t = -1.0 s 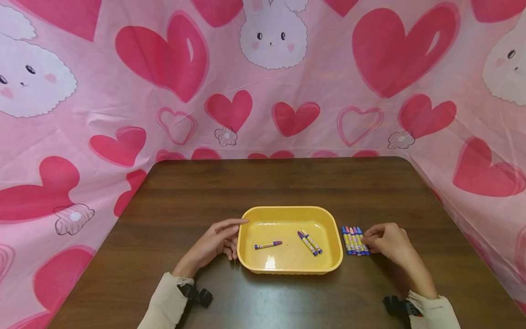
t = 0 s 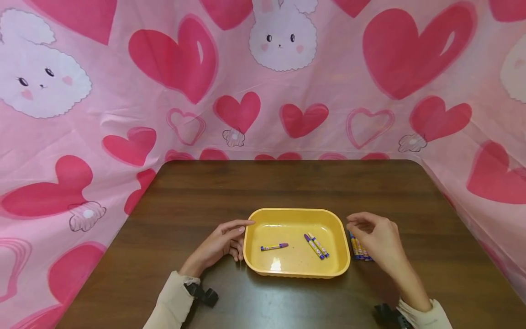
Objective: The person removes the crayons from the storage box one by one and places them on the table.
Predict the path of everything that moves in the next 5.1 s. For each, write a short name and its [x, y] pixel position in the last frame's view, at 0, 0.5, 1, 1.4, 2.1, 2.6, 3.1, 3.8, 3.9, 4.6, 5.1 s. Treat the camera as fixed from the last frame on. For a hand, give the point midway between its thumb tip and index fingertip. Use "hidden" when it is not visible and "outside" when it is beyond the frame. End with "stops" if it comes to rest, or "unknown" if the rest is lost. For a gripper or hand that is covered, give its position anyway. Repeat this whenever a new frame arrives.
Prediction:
magenta-purple crayon: [274, 247] [274, 247] [274, 247] [272, 248] [272, 254] [272, 250] [270, 238] [270, 234] [270, 232] [316, 222] [358, 216]
right hand: [350, 224] [307, 228] [276, 246] [273, 253] [277, 257] [274, 254] [271, 242] [270, 238] [271, 236] [318, 227] [362, 221]

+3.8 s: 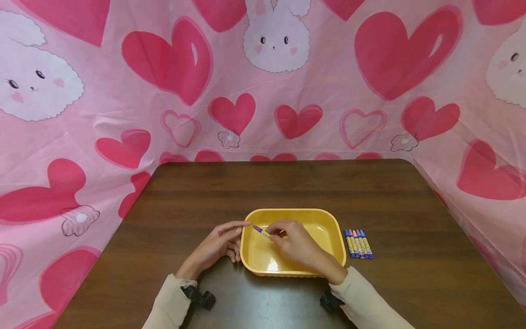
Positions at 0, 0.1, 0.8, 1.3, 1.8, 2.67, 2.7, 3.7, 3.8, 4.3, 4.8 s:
magenta-purple crayon: [266, 234] [267, 232] [312, 221] [352, 214] [376, 234] [372, 244] [372, 244] hidden hidden [372, 244] [372, 244]
right hand: [267, 238] [267, 236] [314, 226] [357, 219] [378, 236] [376, 248] [376, 248] [357, 229] [345, 228] [317, 240] [316, 244]

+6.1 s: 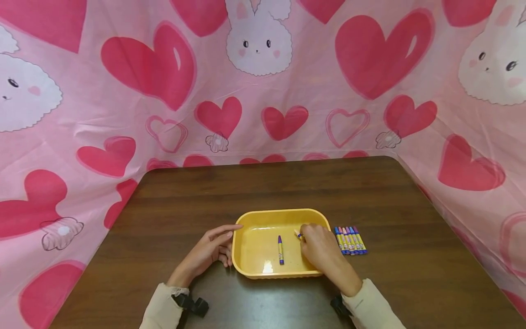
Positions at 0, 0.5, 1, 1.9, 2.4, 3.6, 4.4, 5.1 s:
pale peach crayon: [303, 240] [302, 230] [309, 229] [368, 227] [365, 237] stops
right hand: [304, 241] [302, 232] [309, 229] [369, 224] [367, 237] [371, 234] [322, 223] [283, 234]

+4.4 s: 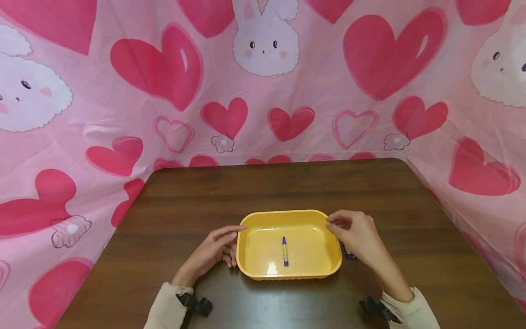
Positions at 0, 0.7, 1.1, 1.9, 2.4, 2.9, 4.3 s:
dark violet crayon: [285, 251] [285, 251] [285, 250] [286, 249] [286, 241] [308, 232] [374, 245]
right hand: [328, 225] [288, 236] [285, 249] [285, 249] [282, 242] [303, 233] [375, 242]

